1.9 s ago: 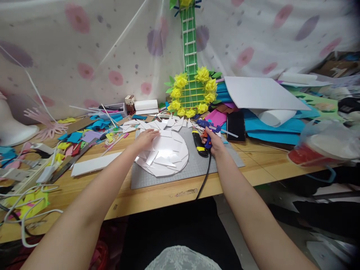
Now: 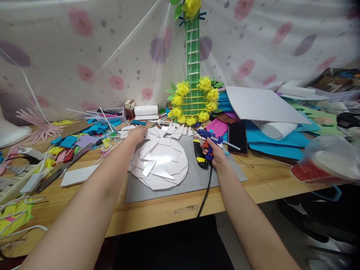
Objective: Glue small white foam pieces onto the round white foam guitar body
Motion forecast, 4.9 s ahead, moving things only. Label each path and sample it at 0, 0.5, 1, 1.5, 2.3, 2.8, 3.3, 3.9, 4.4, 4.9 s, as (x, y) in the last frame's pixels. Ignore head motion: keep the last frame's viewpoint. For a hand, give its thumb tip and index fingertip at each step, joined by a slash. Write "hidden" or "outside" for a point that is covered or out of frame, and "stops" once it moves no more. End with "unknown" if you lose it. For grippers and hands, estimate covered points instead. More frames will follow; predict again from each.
blue hot glue gun: (210, 142) (209, 140) (202, 133) (173, 139) (167, 141) (173, 130) (174, 131) (168, 137) (165, 144) (164, 143)
long tapered white foam strip: hidden hidden (139, 141) (140, 139) (145, 139) (145, 145) (145, 145) (145, 141) (142, 139) (142, 140)
left hand: (145, 135)/(149, 132) (143, 130)/(139, 128) (139, 130)/(146, 136) (139, 135)/(145, 136) (143, 137)/(150, 138) (144, 142)/(152, 145) (144, 141)/(152, 144) (143, 139)/(149, 142) (140, 136)/(148, 138) (141, 135)/(149, 138)
right hand: (207, 137)/(206, 143) (206, 137)/(205, 143) (198, 134)/(197, 137) (168, 143)/(171, 151) (161, 147)/(166, 150) (166, 133)/(171, 137) (168, 134)/(172, 138) (163, 142)/(171, 146) (160, 153)/(166, 153) (161, 151)/(165, 152)

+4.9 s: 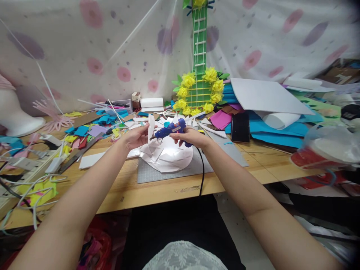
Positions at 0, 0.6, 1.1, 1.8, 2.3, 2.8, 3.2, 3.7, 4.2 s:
blue hot glue gun: (172, 130) (177, 125) (186, 121) (215, 129) stops
long tapered white foam strip: (151, 127) (153, 130) (156, 133) (169, 136) (169, 135) (165, 143) stops
left hand: (150, 124)/(156, 126) (152, 127)/(158, 129) (156, 130)/(162, 133) (172, 141)/(166, 135) (169, 141)/(164, 134) (168, 136)/(162, 132) (164, 141)/(159, 135) (146, 125)/(144, 126) (146, 132)/(144, 124)
right hand: (169, 136)/(172, 138) (173, 130)/(178, 133) (181, 124)/(184, 128) (216, 124)/(212, 130) stops

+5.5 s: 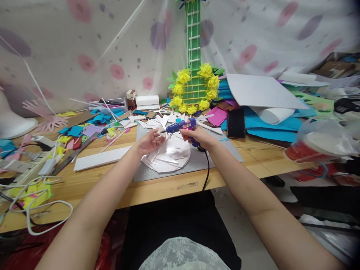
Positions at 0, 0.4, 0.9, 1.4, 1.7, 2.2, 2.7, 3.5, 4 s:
blue hot glue gun: (182, 127) (183, 123) (189, 123) (192, 122) (190, 122) (189, 123) (191, 121) (214, 127) (211, 128)
small white foam piece: (161, 132) (162, 132) (164, 131) (165, 129) (164, 129) (163, 126) (166, 129) (169, 142) (177, 146)
left hand: (159, 129)/(161, 133) (160, 129)/(160, 134) (160, 128)/(166, 130) (162, 126)/(167, 128) (161, 126)/(166, 127) (160, 124)/(164, 128) (162, 126)/(167, 129) (172, 139)/(167, 135) (180, 141)/(172, 136)
right hand: (178, 130)/(183, 136) (178, 126)/(185, 132) (184, 126)/(191, 132) (187, 125)/(191, 131) (185, 126)/(190, 131) (184, 128)/(191, 133) (185, 124)/(192, 130) (214, 123)/(210, 129) (212, 122)/(208, 129)

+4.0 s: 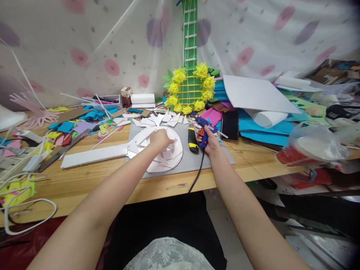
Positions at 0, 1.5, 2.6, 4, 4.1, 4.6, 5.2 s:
blue hot glue gun: (204, 129) (204, 128) (204, 129) (173, 121) (172, 122) (171, 120) (176, 120)
small angular white foam piece: hidden hidden (173, 121) (151, 121) (150, 121) (150, 128) (150, 126)
left hand: (173, 141)/(166, 136) (168, 141)/(167, 138) (175, 126)/(169, 120) (148, 122)/(153, 127) (147, 123)/(153, 127) stops
right hand: (205, 123)/(201, 130) (205, 124)/(201, 131) (203, 124)/(200, 130) (168, 124)/(172, 132) (166, 125)/(171, 132) (166, 122)/(170, 128) (171, 124)/(176, 130)

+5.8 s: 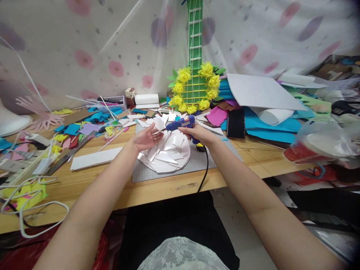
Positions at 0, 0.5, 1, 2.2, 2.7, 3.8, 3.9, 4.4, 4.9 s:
blue hot glue gun: (182, 124) (181, 119) (184, 120) (205, 122) (210, 127) stops
round white foam guitar body with neck: (165, 151) (165, 151) (165, 151) (165, 151) (165, 151) (164, 149) (164, 149) (162, 138) (159, 123)
small angular white foam piece: (159, 124) (160, 124) (160, 125) (169, 138) (176, 152) (169, 154) stops
left hand: (155, 123)/(160, 128) (157, 124)/(161, 128) (157, 124)/(159, 129) (172, 135)/(167, 134) (180, 151)/(173, 144) (130, 160)/(134, 142) (130, 160)/(133, 143) unknown
right hand: (178, 129)/(185, 134) (176, 124)/(184, 130) (179, 124)/(183, 128) (203, 118)/(201, 125) (209, 123)/(206, 129) stops

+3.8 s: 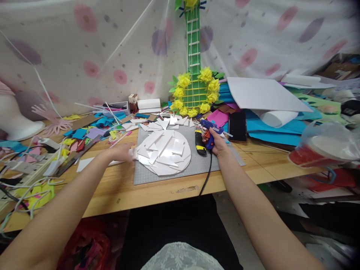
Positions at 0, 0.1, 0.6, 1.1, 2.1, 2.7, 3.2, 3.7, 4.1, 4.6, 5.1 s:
blue hot glue gun: (210, 131) (210, 131) (210, 131) (211, 131) (221, 127) (216, 129) (208, 129) (172, 128) (171, 128) (177, 126) (207, 128)
round white foam guitar body with neck: (165, 152) (165, 152) (163, 141) (159, 128) (173, 130) (161, 152) stops
small white foam scrap: hidden hidden hidden hidden hidden hidden (127, 127) (150, 135) (150, 135) (148, 134) (150, 138)
right hand: (209, 126)/(206, 132) (209, 126)/(206, 132) (209, 126)/(207, 131) (210, 125)/(207, 131) (224, 122)/(218, 128) (218, 124)/(213, 130) (207, 125)/(204, 130) (167, 132)/(171, 138) (166, 131)/(172, 138) (172, 129)/(176, 135) (206, 126)/(204, 131)

